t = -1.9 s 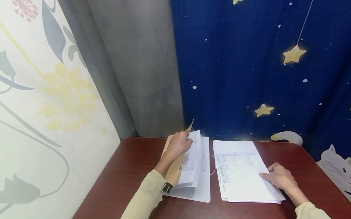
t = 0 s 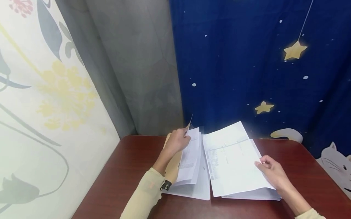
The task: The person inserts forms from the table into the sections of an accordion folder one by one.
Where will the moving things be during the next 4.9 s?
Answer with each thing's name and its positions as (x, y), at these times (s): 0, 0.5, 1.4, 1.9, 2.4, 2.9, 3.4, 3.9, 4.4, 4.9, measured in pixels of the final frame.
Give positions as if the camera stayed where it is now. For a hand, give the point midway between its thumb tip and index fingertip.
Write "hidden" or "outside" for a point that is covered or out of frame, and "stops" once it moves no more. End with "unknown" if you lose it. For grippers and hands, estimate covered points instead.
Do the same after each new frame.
creased white printed form: (234, 161) (229, 159) (217, 155) (213, 156) (211, 158) (207, 157) (204, 158) (203, 159) stops
right hand: (255, 165) (247, 164) (235, 162) (231, 164) (228, 166) (222, 164) (214, 165) (207, 165) (201, 165) (197, 166)

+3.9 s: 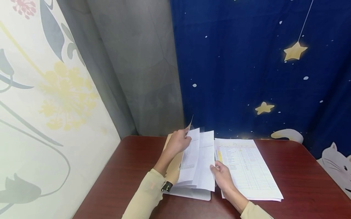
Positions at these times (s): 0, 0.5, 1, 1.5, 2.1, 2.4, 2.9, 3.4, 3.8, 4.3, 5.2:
right hand: (208, 165) (201, 165) (198, 166) (195, 167) (194, 166) (194, 166) (199, 165) (211, 168) (227, 169) (250, 171) (266, 184)

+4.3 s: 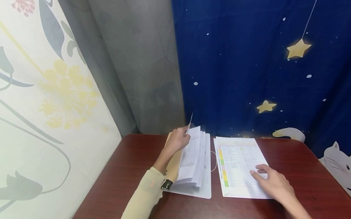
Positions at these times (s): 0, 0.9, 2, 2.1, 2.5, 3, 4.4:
form with colored margin: (246, 166) (246, 166) (246, 165) (247, 164) (246, 157) (241, 155) (231, 161)
right hand: (251, 170) (267, 183) (270, 176) (269, 174) (268, 171) (262, 170) (252, 177)

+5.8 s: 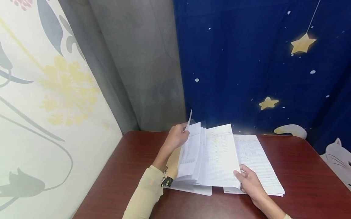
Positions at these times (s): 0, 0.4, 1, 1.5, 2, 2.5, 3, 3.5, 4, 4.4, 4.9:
form with colored margin: (215, 156) (213, 156) (211, 158) (208, 158) (206, 158) (204, 158) (204, 159) (204, 159) hidden hidden hidden
right hand: (232, 171) (229, 170) (220, 171) (216, 169) (208, 168) (202, 171) (201, 171) (202, 173) (208, 174) (218, 169) (240, 160)

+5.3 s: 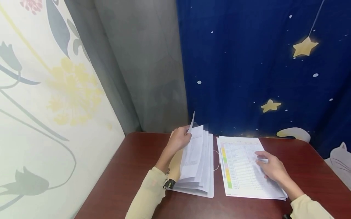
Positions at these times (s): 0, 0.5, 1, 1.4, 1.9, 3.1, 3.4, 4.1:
form with colored margin: (249, 167) (249, 167) (249, 167) (249, 166) (249, 164) (249, 154) (246, 151) (225, 149)
right hand: (254, 158) (263, 156) (264, 160) (264, 162) (263, 160) (260, 152) (255, 148) (239, 144)

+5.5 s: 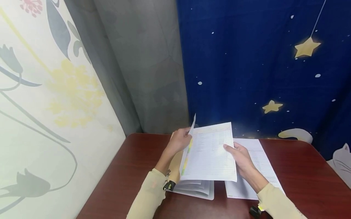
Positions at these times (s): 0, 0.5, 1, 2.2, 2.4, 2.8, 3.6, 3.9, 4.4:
form with colored margin: (209, 153) (204, 153) (202, 152) (197, 153) stops
right hand: (222, 144) (216, 145) (210, 146) (198, 148) (199, 151) (198, 152) (198, 147) (214, 140) (245, 139)

